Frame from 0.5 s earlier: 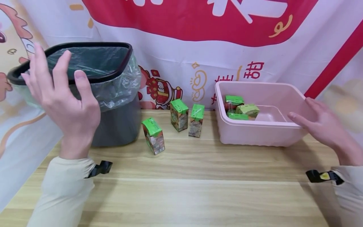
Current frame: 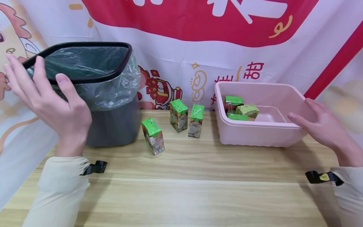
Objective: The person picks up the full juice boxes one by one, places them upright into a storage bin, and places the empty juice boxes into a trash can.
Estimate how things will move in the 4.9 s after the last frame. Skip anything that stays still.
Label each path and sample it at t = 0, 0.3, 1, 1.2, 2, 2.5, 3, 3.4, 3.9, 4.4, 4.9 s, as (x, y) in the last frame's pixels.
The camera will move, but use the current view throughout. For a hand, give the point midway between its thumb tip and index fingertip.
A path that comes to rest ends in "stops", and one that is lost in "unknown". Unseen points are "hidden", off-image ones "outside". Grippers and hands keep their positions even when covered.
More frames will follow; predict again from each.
green and yellow juice box: (196, 121) (196, 121) (196, 121) (196, 121) (196, 121) (196, 121) (196, 117) (193, 115) (190, 108) (193, 103) (197, 100)
left hand: (49, 65) (53, 65) (54, 65) (55, 66) (57, 67) (58, 67) unknown
right hand: (296, 106) (295, 101) (241, 91) (222, 93) (188, 103) (191, 108) (191, 110) (191, 109) (190, 106) (191, 99) (196, 95)

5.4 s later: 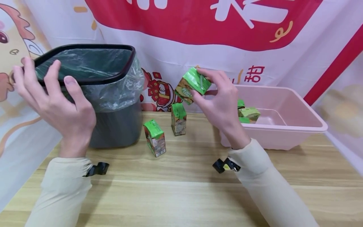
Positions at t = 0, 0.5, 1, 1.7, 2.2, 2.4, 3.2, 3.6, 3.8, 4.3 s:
green and yellow juice box: (193, 86) (172, 62) (143, 36) (105, 53) (104, 63) (104, 64) hidden hidden hidden hidden
right hand: (193, 80) (175, 56) (149, 32) (107, 49) (106, 59) (106, 61) (107, 61) (125, 65) (141, 73) (167, 90)

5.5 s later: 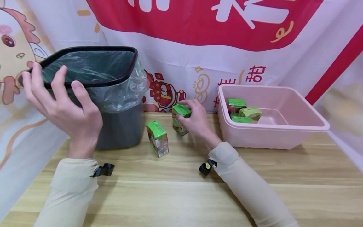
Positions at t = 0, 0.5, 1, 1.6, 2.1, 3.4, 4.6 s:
green and yellow juice box: (181, 119) (182, 119) (180, 113) (177, 100) (170, 83) (120, 37) (109, 67)
right hand: (175, 110) (175, 110) (175, 105) (174, 93) (169, 74) (121, 32) (103, 62)

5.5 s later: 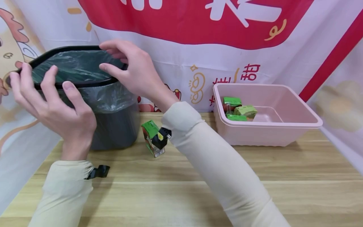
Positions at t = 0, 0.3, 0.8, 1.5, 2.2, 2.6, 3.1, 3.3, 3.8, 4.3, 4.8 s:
green and red juice box: (153, 139) (153, 139) (153, 139) (153, 139) (157, 138) (158, 138) (161, 131) (163, 127) (168, 106) (165, 80) (158, 54)
right hand: (100, 59) (125, 64) (147, 96) (144, 121) (149, 128) (151, 128) (154, 120) (157, 116) (167, 93) (168, 63) (170, 39)

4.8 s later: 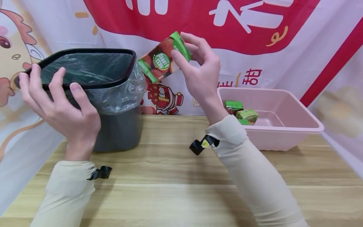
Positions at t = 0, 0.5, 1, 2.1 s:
green and red juice box: (163, 58) (143, 42) (118, 46) hidden
right hand: (175, 43) (159, 29) (128, 35) unknown

